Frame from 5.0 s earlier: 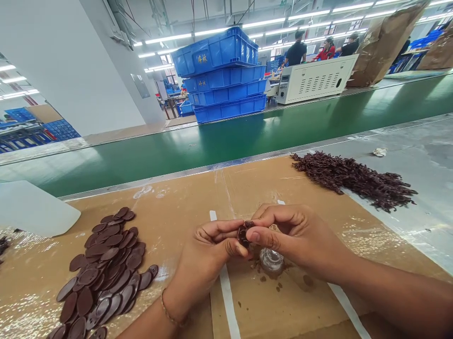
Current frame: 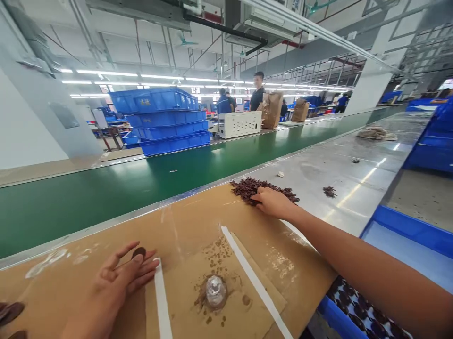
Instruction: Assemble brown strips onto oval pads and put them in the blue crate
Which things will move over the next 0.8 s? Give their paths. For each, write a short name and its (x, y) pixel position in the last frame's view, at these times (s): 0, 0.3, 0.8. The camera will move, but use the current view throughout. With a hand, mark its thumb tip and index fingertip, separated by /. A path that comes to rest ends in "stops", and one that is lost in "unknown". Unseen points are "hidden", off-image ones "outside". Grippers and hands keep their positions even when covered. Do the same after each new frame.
brown oval pad: (139, 254) (137, 258) (144, 267)
left hand: (143, 253)/(140, 245) (145, 255)/(141, 252) (147, 256)/(144, 258)
right hand: (251, 203)/(252, 200) (251, 187)/(249, 188) (195, 244)/(199, 238)

